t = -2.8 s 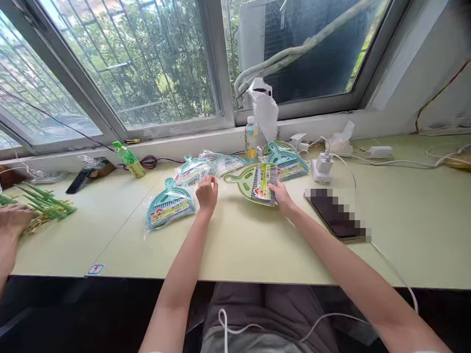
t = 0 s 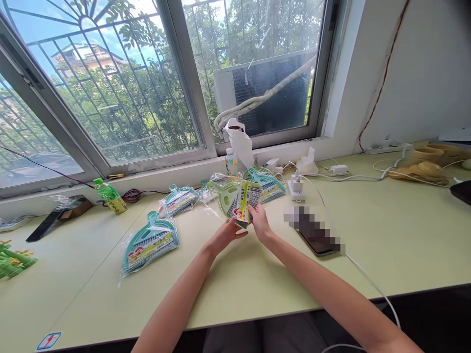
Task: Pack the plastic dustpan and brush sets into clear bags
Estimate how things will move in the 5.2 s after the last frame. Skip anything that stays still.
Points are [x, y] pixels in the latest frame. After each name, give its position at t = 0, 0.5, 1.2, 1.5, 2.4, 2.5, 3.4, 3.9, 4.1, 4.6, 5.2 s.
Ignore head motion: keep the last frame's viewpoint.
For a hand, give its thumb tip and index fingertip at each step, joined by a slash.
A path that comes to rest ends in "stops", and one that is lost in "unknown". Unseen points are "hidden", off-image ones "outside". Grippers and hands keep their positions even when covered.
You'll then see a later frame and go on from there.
clear plastic bag: [228, 192] [229, 194] [230, 196] [234, 196] [241, 200] [242, 201] [244, 195] [245, 195] [243, 197] [239, 202] [238, 203]
left hand: [234, 214]/[243, 211] [232, 212]/[239, 207] [240, 216]/[231, 204] [240, 217]/[229, 208] [245, 222]/[234, 207] [245, 222]/[234, 207] [236, 211]/[241, 209] [241, 214]/[251, 218] [233, 210]/[235, 207] [235, 212]/[231, 206] [234, 214]/[230, 207]
right hand: [247, 205]/[248, 203] [246, 205]/[247, 203] [245, 207]/[247, 205] [247, 205]/[249, 204] [257, 196]/[256, 199] [258, 195]/[256, 199] [253, 198]/[259, 194] [253, 199]/[260, 195] [250, 201]/[257, 196] [248, 204]/[254, 198] [247, 204]/[254, 199]

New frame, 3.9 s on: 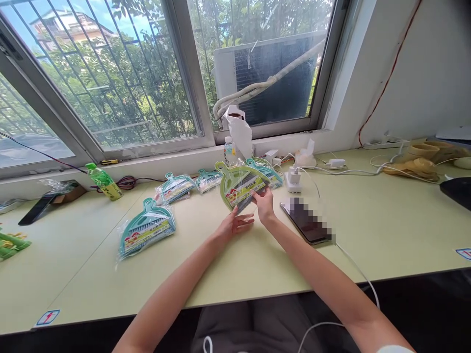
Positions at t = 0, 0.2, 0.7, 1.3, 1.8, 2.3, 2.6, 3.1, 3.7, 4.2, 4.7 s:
green dustpan and brush set: [242, 186] [240, 188] [236, 192] [235, 192] [236, 192] [238, 190] [238, 188] [235, 192] [228, 197] [234, 197] [235, 193]
clear plastic bag: [242, 185] [240, 187] [236, 192] [235, 193] [236, 193] [238, 192] [238, 190] [235, 194] [228, 197] [234, 197] [235, 193]
left hand: [238, 204]/[247, 208] [230, 200]/[232, 197] [232, 202]/[228, 196] [231, 204]/[226, 197] [228, 200]/[232, 197] [234, 203]/[239, 197] [237, 204]/[244, 200] [230, 205]/[230, 200] [219, 208]/[220, 204] [226, 208]/[227, 211] [228, 203]/[218, 193]
right hand: [250, 190]/[257, 186] [247, 191]/[254, 187] [245, 195]/[251, 188] [244, 194]/[251, 190] [245, 196]/[251, 189] [246, 194]/[253, 189] [248, 194]/[255, 188] [244, 193]/[248, 192] [247, 195]/[246, 198] [250, 199]/[250, 188] [253, 198]/[254, 190]

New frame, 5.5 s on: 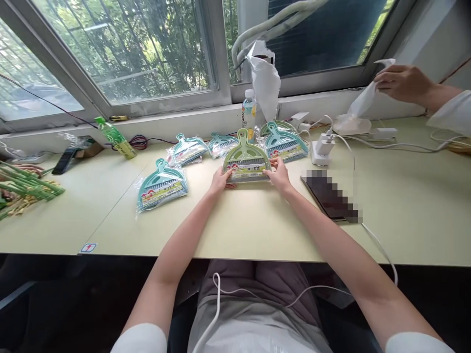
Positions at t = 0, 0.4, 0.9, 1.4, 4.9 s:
green dustpan and brush set: [247, 163] [231, 153] [163, 196] [158, 178] [155, 180]
clear plastic bag: [247, 163] [231, 153] [163, 196] [158, 178] [155, 180]
left hand: [233, 170]/[231, 168] [213, 162]/[212, 161] [149, 213]/[149, 211] [146, 190]/[140, 194] unknown
right hand: [261, 170]/[268, 163] [257, 165]/[258, 157] [250, 176]/[246, 177] [250, 179]/[246, 180] [249, 182]/[244, 182]

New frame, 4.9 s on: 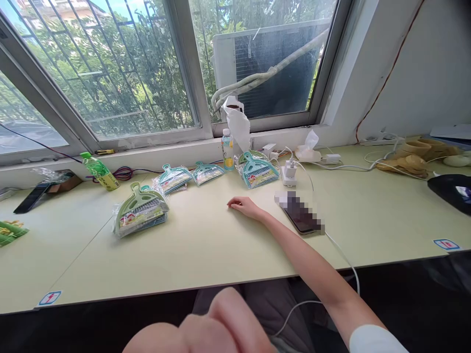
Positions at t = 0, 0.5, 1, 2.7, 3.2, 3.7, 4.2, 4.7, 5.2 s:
teal dustpan: [207, 173] [207, 173] [207, 173] [214, 195] [213, 187] [215, 185] [220, 187] [225, 191] [220, 204]
teal hand brush: [207, 172] [207, 172] [207, 172] [213, 193] [211, 186] [213, 185] [218, 186] [222, 190] [217, 203]
colorful paper label: [209, 176] [209, 176] [209, 176] [215, 200] [216, 196] [221, 196] [226, 197] [232, 197] [231, 203]
clear plastic bag: [207, 174] [207, 174] [207, 174] [214, 196] [213, 189] [215, 187] [220, 189] [224, 194] [213, 201]
right hand: [232, 206]/[227, 206] [231, 205]/[227, 206] [231, 206]/[226, 207] [232, 199]/[231, 202] [233, 201]/[227, 198] [231, 197]/[231, 196] [235, 199]/[233, 188] [233, 195]/[238, 187] [233, 202]/[231, 192]

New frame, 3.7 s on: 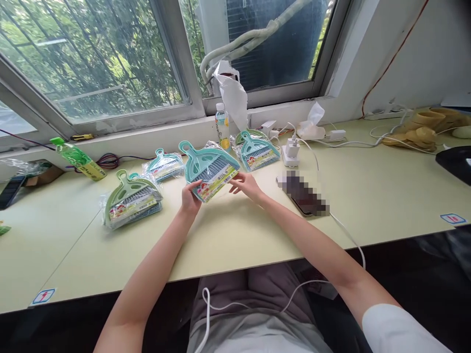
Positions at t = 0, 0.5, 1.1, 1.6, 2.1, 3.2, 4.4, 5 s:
teal dustpan: [210, 170] [216, 172] [221, 176] [217, 190] [218, 190] [220, 173] [231, 186] [207, 178]
teal hand brush: [208, 170] [214, 171] [218, 175] [214, 189] [215, 190] [217, 171] [229, 180] [254, 161]
colorful paper label: [217, 181] [224, 182] [229, 182] [228, 188] [229, 189] [230, 175] [268, 164] [268, 164]
clear plastic bag: [210, 172] [215, 174] [221, 179] [210, 187] [209, 188] [174, 187] stops
left hand: [201, 180]/[202, 174] [209, 183]/[205, 172] [193, 175]/[200, 177] [193, 173]/[188, 169] [197, 176]/[196, 176] [213, 177]/[212, 174] [224, 186]/[224, 182] [190, 174]/[197, 175]
right hand: [228, 182]/[228, 181] [233, 183]/[231, 171] [231, 179]/[235, 171] [231, 187]/[229, 176] [233, 186]/[229, 175] [236, 175]/[237, 168] [228, 176]/[232, 177] [257, 145]/[255, 153]

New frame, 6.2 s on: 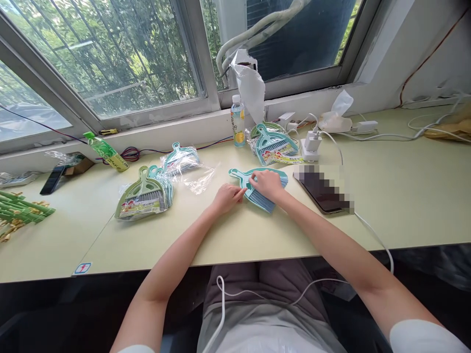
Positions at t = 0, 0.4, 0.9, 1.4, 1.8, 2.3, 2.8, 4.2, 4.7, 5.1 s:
teal dustpan: [262, 187] [251, 188] [254, 189] [249, 186] [252, 178] [228, 171] [231, 174] stops
teal hand brush: [253, 191] [248, 192] [251, 193] [247, 188] [249, 176] [226, 169] stops
colorful paper label: [281, 157] [281, 157] [281, 157] [281, 157] [281, 157] [289, 160] [252, 179] [239, 181] [240, 176] [240, 175]
left hand: [246, 189]/[239, 203] [227, 186]/[233, 176] [229, 186]/[236, 184] [229, 177]/[224, 161] [240, 178]/[249, 177] [227, 174]/[227, 169] [224, 174]/[225, 171] [227, 176]/[227, 171] [235, 182]/[229, 169] [235, 181]/[228, 168]
right hand: [251, 179]/[253, 181] [242, 186]/[242, 183] [239, 185]/[239, 184] [238, 179]/[240, 178] [253, 163]/[253, 152] [274, 171]/[275, 156] [250, 183]/[247, 185] [236, 184]/[230, 170] [242, 177]/[240, 159] [244, 175]/[242, 161]

